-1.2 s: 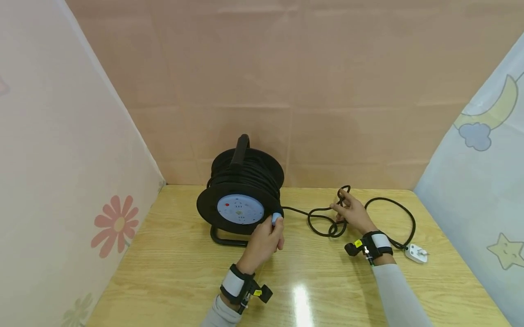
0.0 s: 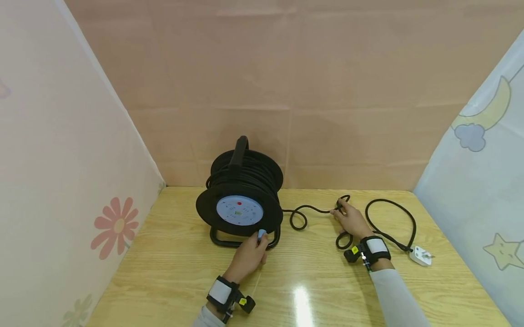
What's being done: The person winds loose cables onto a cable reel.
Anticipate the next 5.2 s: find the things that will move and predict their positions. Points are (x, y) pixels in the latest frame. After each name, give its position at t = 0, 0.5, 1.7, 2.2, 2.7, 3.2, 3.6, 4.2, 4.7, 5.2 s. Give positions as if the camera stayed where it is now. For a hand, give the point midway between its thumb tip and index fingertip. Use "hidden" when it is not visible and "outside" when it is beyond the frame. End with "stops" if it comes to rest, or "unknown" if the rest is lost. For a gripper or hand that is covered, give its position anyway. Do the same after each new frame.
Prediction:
black power cable with white plug: (350, 221) (348, 220) (342, 218) (340, 217) (341, 219) (343, 224) stops
left hand: (270, 244) (263, 246) (263, 246) (263, 245) (262, 245) (254, 248) (243, 247) (229, 241) (225, 239) (221, 237)
right hand: (341, 205) (338, 209) (305, 217) (301, 225) (301, 226) (308, 227) (317, 228) (319, 235) (330, 230) (333, 230)

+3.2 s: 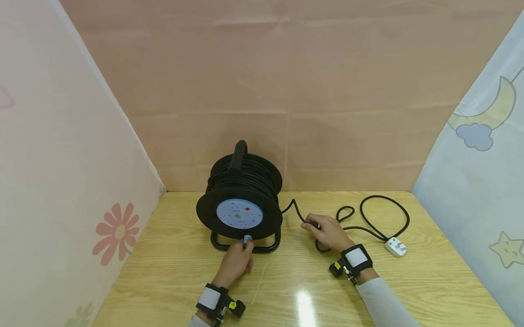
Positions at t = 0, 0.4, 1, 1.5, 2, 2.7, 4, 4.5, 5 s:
left hand: (255, 251) (244, 250) (230, 245) (225, 243) (221, 241) (214, 236) (214, 235) (211, 231) (211, 231)
right hand: (309, 230) (318, 231) (320, 238) (332, 232) (334, 232) (332, 228) (329, 220) (333, 215) (342, 208)

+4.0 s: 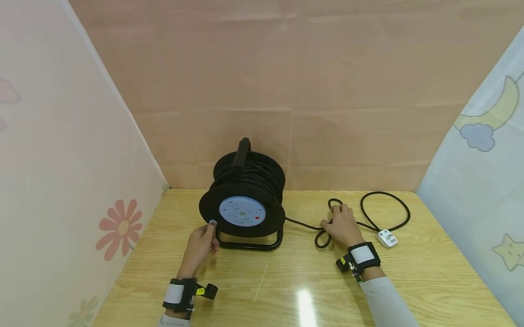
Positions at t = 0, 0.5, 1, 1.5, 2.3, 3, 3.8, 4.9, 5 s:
right hand: (332, 219) (336, 214) (345, 207) (346, 205) (350, 212) (349, 220) (345, 223) (342, 209) (341, 209)

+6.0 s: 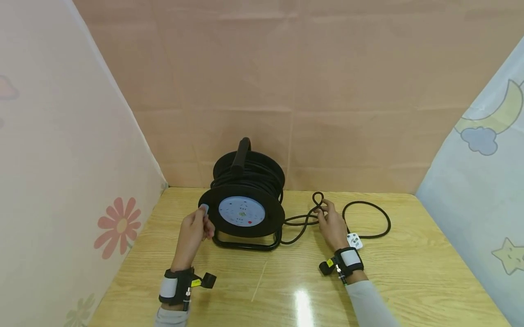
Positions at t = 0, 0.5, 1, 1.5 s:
right hand: (326, 205) (315, 211) (316, 228) (316, 232)

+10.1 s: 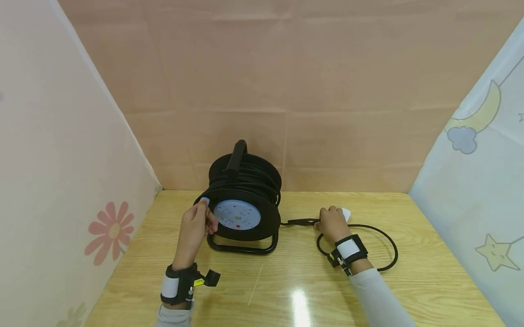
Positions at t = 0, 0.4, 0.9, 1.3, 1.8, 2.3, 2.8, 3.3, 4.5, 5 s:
black power cable with white plug: (339, 233) (339, 233) (339, 234) (340, 234) (337, 233) (337, 233) (337, 232) (336, 231) (324, 228) (322, 228)
right hand: (323, 226) (321, 229) (323, 234) (322, 235) (320, 235) (318, 236) (324, 235) (327, 235) (319, 243) (318, 252)

